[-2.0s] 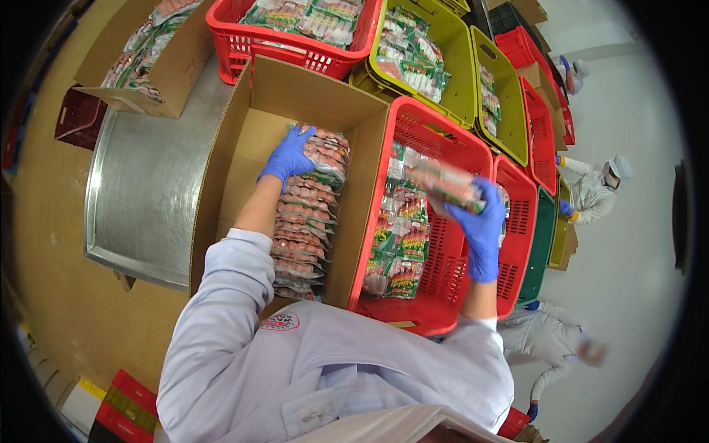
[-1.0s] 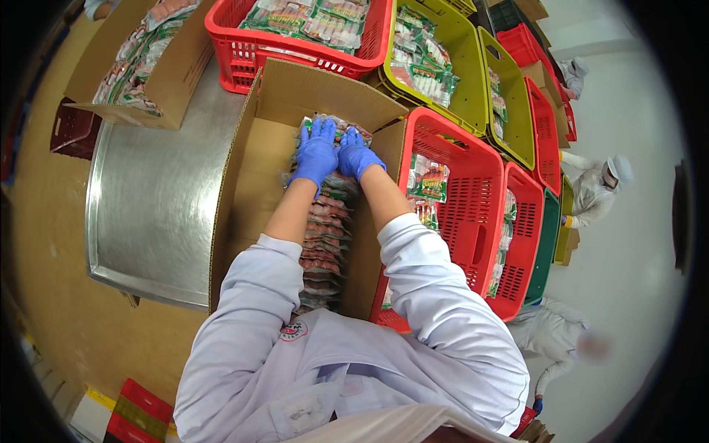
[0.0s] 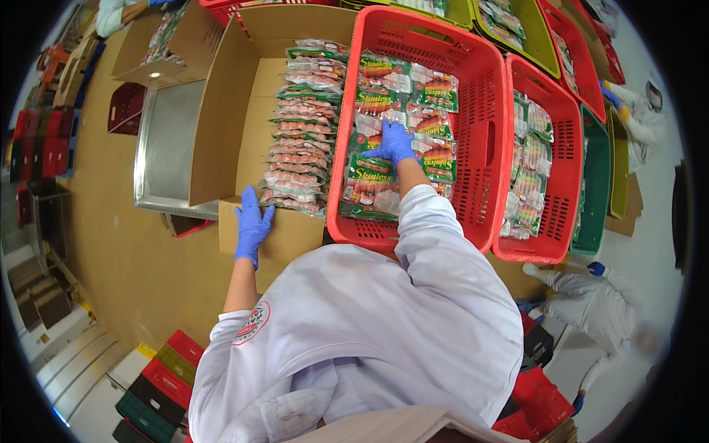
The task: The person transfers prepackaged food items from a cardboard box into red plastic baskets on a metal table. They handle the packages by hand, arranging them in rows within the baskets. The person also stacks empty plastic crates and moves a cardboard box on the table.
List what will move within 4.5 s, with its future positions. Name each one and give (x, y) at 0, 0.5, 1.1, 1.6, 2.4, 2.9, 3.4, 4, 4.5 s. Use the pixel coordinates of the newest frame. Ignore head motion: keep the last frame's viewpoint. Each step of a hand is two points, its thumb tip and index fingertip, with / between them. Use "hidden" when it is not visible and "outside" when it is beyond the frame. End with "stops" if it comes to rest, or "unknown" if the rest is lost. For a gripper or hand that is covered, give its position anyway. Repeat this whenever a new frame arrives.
bunch of green sausage packs: (379, 131) (385, 138) (384, 197) (413, 149) (258, 160) (258, 158) (255, 163) stops
bunch of green sausage packs: (432, 124) (432, 124) (432, 124) (432, 122) (431, 117) (431, 150) (435, 172) (440, 164) (424, 206)
left hand: (273, 209)/(250, 188) (277, 214)/(255, 193) (277, 210)/(255, 189) (308, 162)/(242, 130) (272, 175)/(237, 150) (270, 170)/(238, 155) (263, 187)/(236, 176) stops
right hand: (367, 156)/(387, 121) (387, 147)/(394, 127) (382, 201)/(367, 172) (433, 153)/(419, 125) (423, 101)/(429, 92) (421, 174)/(430, 140) (439, 180)/(433, 160) (448, 174)/(444, 156) (428, 217)/(414, 173)

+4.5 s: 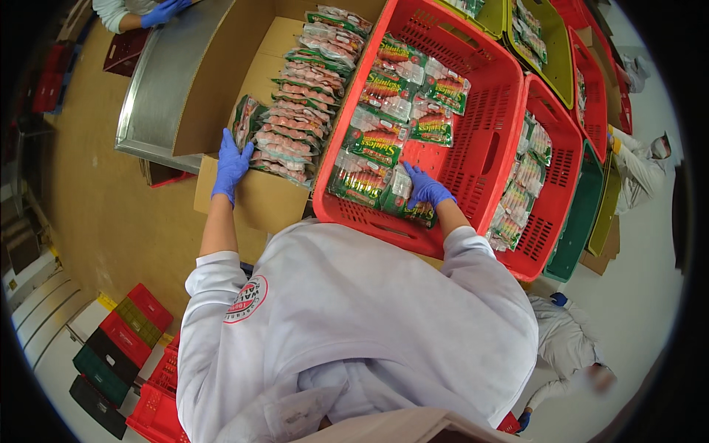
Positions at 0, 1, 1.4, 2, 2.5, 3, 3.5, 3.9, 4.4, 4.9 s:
bunch of green sausage packs: (409, 195) (406, 199) (425, 180) (231, 129) (238, 124) (229, 117) stops
bunch of green sausage packs: (374, 136) (374, 136) (374, 136) hidden hidden hidden (378, 146) (369, 143) (387, 149) (410, 189)
left hand: (252, 143)/(225, 126) (254, 141)/(226, 126) (267, 143)/(238, 124) (264, 159)/(247, 144) (245, 146)/(229, 132) (236, 152)/(224, 135) (248, 156)/(215, 128) (259, 156)/(230, 127) stops
right hand: (412, 207)/(406, 160) (409, 214)/(403, 187) (431, 179)/(423, 150) (231, 127)/(218, 125) (239, 105)/(242, 93) (258, 6)/(253, 6) (393, 130)/(403, 132) (382, 137)/(381, 145) (401, 151)/(403, 142) (421, 189)/(423, 179)

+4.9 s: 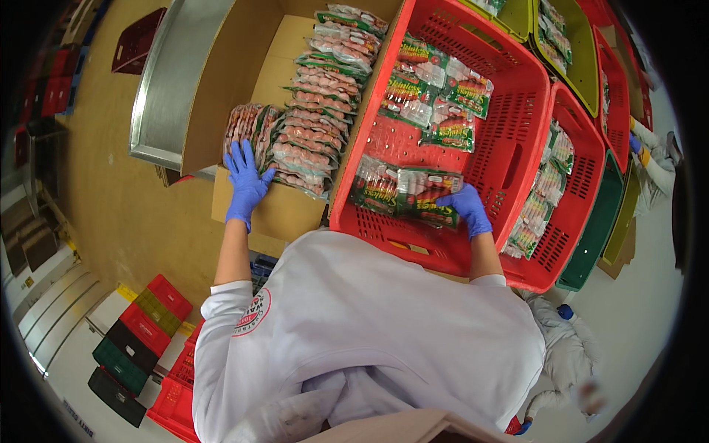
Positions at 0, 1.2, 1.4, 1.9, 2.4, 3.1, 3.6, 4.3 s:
bunch of green sausage packs: (429, 196) (430, 205) (444, 198) (277, 19) (285, 72) (283, 73) (280, 74) (291, 73)
bunch of green sausage packs: (376, 185) (376, 185) (376, 185) (376, 185) (382, 196) (446, 121) (444, 135) (402, 12)
left hand: (274, 168)/(246, 139) (277, 168)/(247, 140) (292, 144)/(239, 115) (271, 40)/outside (299, 85)/(268, 67) (291, 90)/(267, 72) (286, 96)/(265, 76) (297, 98)/(277, 77)
right hand: (440, 197)/(441, 187) (428, 209)/(422, 197) (450, 199)/(439, 179) (315, 8)/outside (372, 183)/(373, 160) (451, 123)/(445, 106) (442, 147)/(437, 123) (441, 45)/(458, 13)

